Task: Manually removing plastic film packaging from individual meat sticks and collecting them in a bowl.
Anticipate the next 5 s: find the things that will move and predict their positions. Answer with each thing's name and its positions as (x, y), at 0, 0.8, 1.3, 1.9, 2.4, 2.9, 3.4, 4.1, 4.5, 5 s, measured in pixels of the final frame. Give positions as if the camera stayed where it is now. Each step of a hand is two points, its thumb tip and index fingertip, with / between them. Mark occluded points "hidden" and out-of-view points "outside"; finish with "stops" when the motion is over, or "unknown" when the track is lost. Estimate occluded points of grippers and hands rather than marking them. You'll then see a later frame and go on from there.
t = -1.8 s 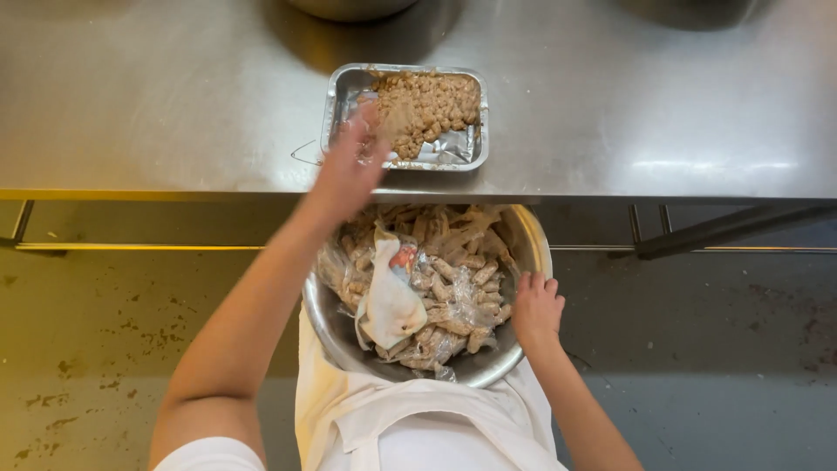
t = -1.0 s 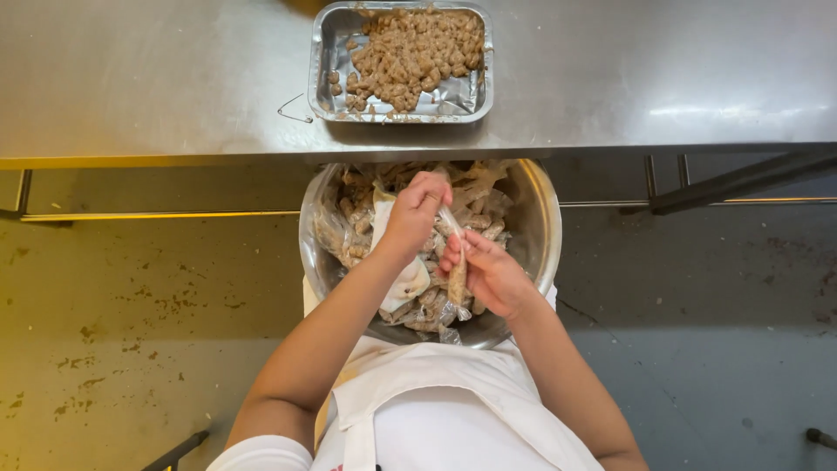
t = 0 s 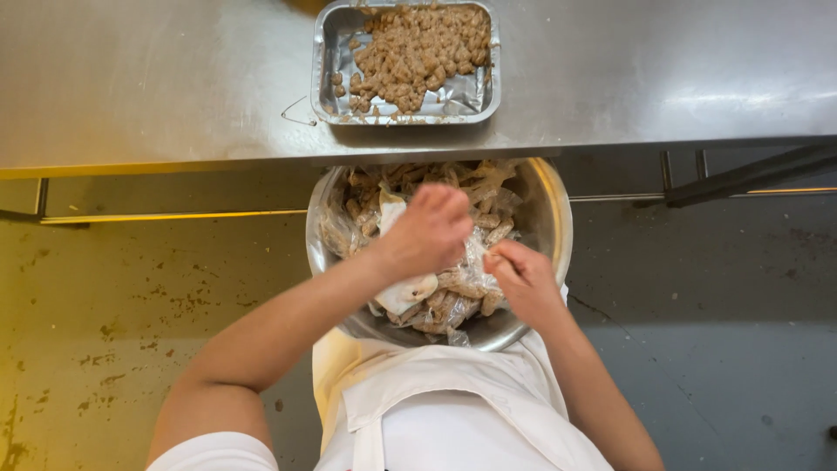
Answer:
open metal safety pin: (297, 111) (297, 111) (297, 111) (424, 204) (332, 151) (242, 99) stops
white cloth with blue and orange print: (403, 285) (403, 285) (403, 285) (403, 285) (403, 285) (403, 285) (403, 285) (403, 273) (407, 285) (354, 225)
meat stick in plastic film: (490, 263) (446, 241) (421, 257) (433, 232) (435, 233) (444, 230) (446, 272) (452, 274) (439, 262) (446, 250)
left hand: (460, 236)/(460, 228) (448, 235)/(457, 242) (343, 152)/(350, 140) (406, 206)/(418, 201) (343, 152)/(364, 147) (448, 257)/(450, 246) (439, 263)/(438, 255) (427, 219)/(425, 204) (438, 233)/(441, 238) (432, 255)/(412, 209)
right hand: (488, 254)/(483, 269) (449, 216)/(443, 216) (436, 242)/(433, 236) (456, 218)/(454, 219) (459, 224)/(455, 225) (461, 245)/(460, 241) (447, 257)/(457, 248) (455, 251)/(443, 251) (444, 256)/(436, 256) (448, 236)/(434, 225)

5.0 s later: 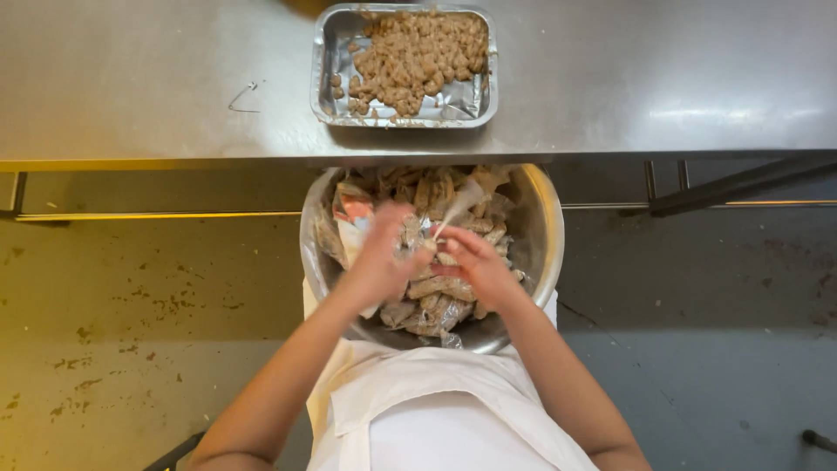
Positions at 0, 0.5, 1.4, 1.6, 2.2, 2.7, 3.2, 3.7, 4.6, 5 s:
open metal safety pin: (245, 98) (245, 98) (245, 98) (245, 98) (271, 137) (286, 129) (300, 121) (292, 104) stops
white cloth with blue and orange print: (356, 229) (349, 248) stops
meat stick in plastic film: hidden hidden (465, 255) (443, 254) (454, 257) (455, 258) (459, 260) (454, 238) (439, 280) (437, 276)
left hand: (432, 261)/(412, 215) (437, 185)/(446, 158) (471, 231)/(478, 247) (441, 220)/(449, 239) (278, 163)/(268, 144) (451, 247)/(447, 249) (284, 99)/(280, 83) (452, 254)/(458, 268) (435, 269)/(432, 264) (430, 266)/(430, 262)
right hand: (446, 243)/(432, 232) (494, 238)/(492, 235) (461, 247)/(443, 235) (454, 253)/(444, 266) (469, 248)/(460, 251) (469, 237)/(464, 236) (470, 243)/(457, 251) (472, 225)/(468, 228) (439, 263)/(443, 254) (436, 269)/(426, 266)

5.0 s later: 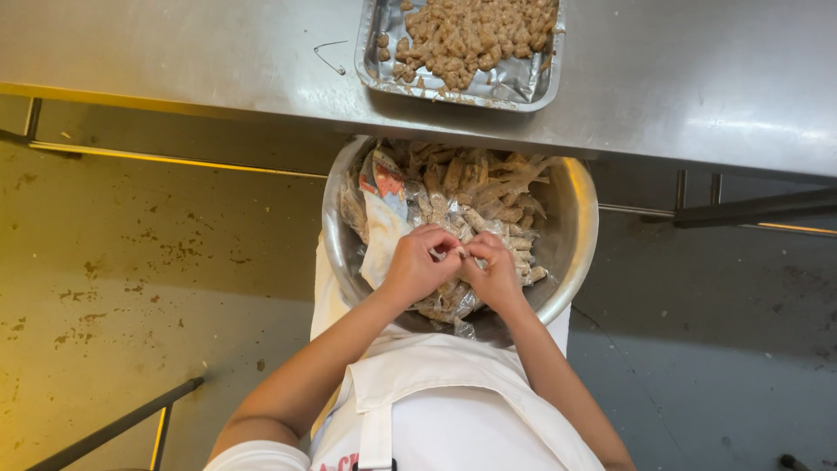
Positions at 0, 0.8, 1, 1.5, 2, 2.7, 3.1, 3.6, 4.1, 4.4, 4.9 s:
white cloth with blue and orange print: (383, 222) (445, 251) (407, 257) (406, 229) stops
meat stick in plastic film: (464, 263) (454, 262) (444, 270) hidden hidden hidden hidden hidden hidden hidden hidden
meat stick in plastic film: hidden hidden hidden hidden (523, 241) (500, 266) (490, 261) (546, 253) (461, 219) (471, 244) (481, 259)
left hand: (459, 251)/(458, 247) (446, 234)/(448, 250) (410, 213)/(416, 226) (425, 61)/outside (542, 178)/(546, 185) (501, 248)/(523, 231) (482, 254)/(479, 249) (372, 102)/(398, 56) (476, 243)/(486, 256) (469, 227)/(478, 233) (475, 265)/(498, 262)
right hand: (463, 255)/(454, 250) (447, 255)/(445, 263) (444, 258)/(438, 265) (526, 200)/(524, 191) (539, 212)/(535, 188) (502, 244)/(488, 251) (498, 251)/(494, 260) (543, 245)/(530, 257) (491, 212)/(483, 213) (472, 242)/(470, 233) (467, 245)/(474, 235)

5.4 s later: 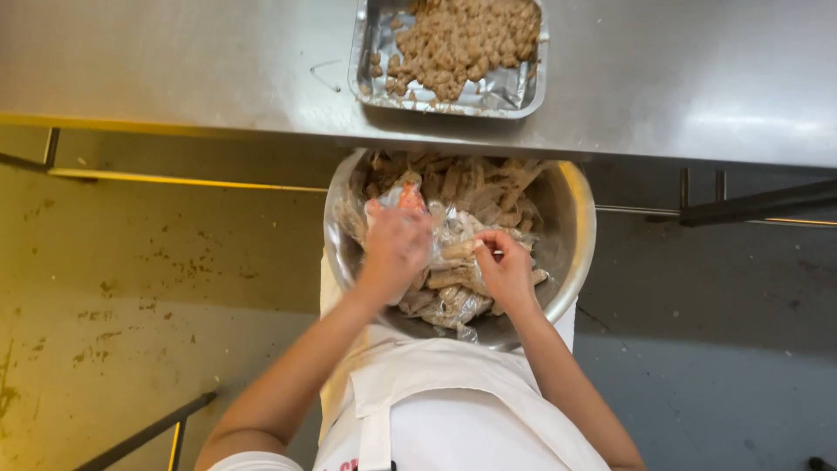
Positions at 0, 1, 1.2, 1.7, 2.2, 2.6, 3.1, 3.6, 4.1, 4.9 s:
white cloth with blue and orange print: (403, 209) (394, 223) (387, 215) (431, 278) (422, 213) (426, 239) stops
meat stick in plastic film: (460, 249) (461, 265) (459, 274) (454, 262) (467, 233) hidden hidden hidden hidden hidden
meat stick in plastic film: hidden hidden hidden hidden hidden hidden (507, 214) (483, 285) (476, 265) (542, 252)
left hand: (427, 232)/(443, 222) (453, 255)/(454, 253) (443, 229)/(446, 223) (453, 237)/(454, 227) (475, 262)/(463, 204) (432, 76)/(445, 31) (486, 232)/(489, 219) (456, 183)/(463, 203) (470, 254)/(473, 240) (356, 151)/(377, 106)
right hand: (478, 246)/(474, 239) (465, 258)/(456, 252) (454, 251)/(444, 247) (457, 251)/(451, 248) (483, 213)/(473, 200) (535, 175)/(534, 173) (525, 194)/(511, 204) (488, 258)/(479, 269) (476, 252)/(466, 256) (534, 245)/(527, 252)

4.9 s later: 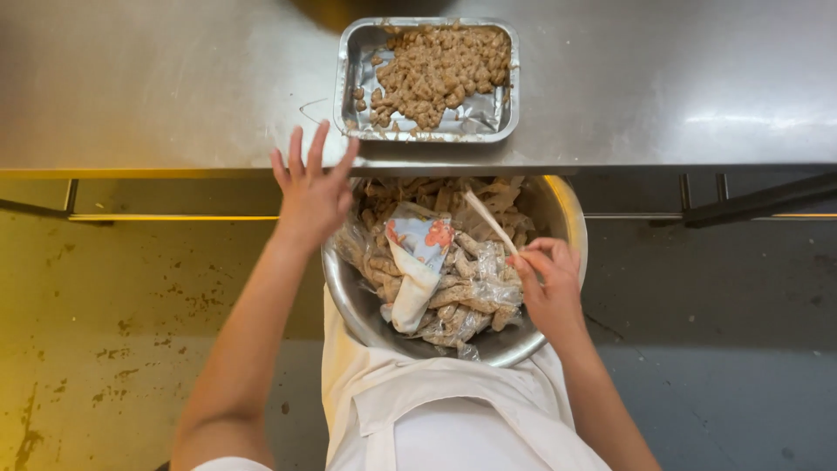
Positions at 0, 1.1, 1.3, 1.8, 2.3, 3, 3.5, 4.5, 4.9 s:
open metal safety pin: (311, 110) (367, 188) (377, 202) (332, 152) (285, 100) stops
white cloth with blue and orange print: (416, 266) (416, 266) (416, 266) (416, 266) (416, 266) (416, 266) (413, 293) (408, 252) (393, 256)
meat stick in plastic film: (524, 266) (456, 251) (455, 245) (460, 252) (460, 245) (460, 291) (468, 298) (445, 266) hidden
left hand: (342, 182)/(358, 139) (331, 175)/(315, 143) (357, 197)/(367, 198) (332, 152)/(338, 147) (465, 267)/(466, 257) (452, 287)/(455, 281) (444, 246)/(445, 238) (426, 287)/(453, 259) (483, 244)/(487, 206)
right hand: (516, 259)/(511, 266) (479, 240)/(477, 240) (479, 232)/(477, 232) (483, 241)/(481, 238) (473, 256)/(474, 253) (458, 288)/(462, 284) (467, 276)/(458, 278) (498, 234)/(511, 213) (494, 219)/(488, 222)

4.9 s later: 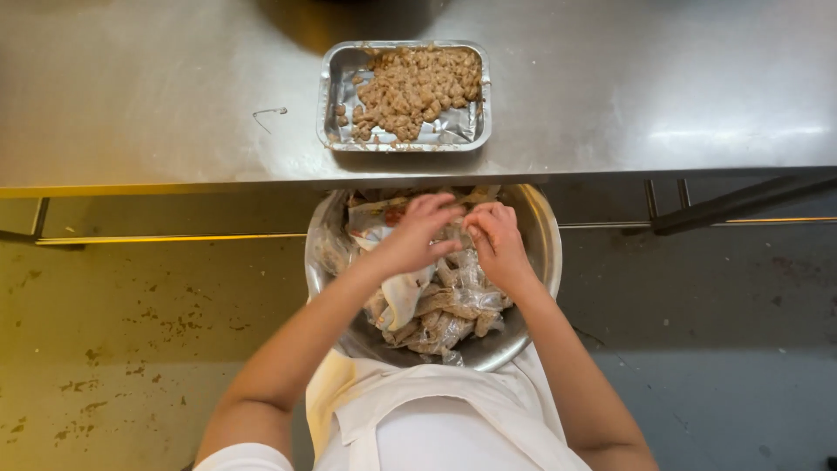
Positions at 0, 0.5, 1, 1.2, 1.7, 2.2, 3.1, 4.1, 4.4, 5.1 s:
open metal safety pin: (268, 116) (268, 116) (268, 116) (268, 116) (268, 116) (268, 116) (267, 116) (301, 158) (284, 138) (284, 138)
meat stick in plastic film: (467, 239) (462, 285) (463, 285) (450, 289) (511, 271) (437, 263) (413, 281) (448, 261) (450, 267) (441, 307)
left hand: (461, 252)/(464, 216) (461, 213)/(470, 224) (456, 267)/(472, 244) (443, 273)/(446, 267) (342, 151)/(364, 130) (440, 262)/(450, 273) (270, 145)/(259, 121) (281, 128)/(285, 120) (351, 192)/(362, 172) (442, 291)/(440, 297)
right hand: (471, 228)/(466, 231) (467, 245)/(457, 253) (460, 261)/(445, 260) (453, 278)/(450, 282) (511, 260)/(499, 278) (433, 255)/(431, 247) (428, 275)/(426, 270) (463, 252)/(463, 248) (467, 262)/(461, 264) (447, 288)/(456, 289)

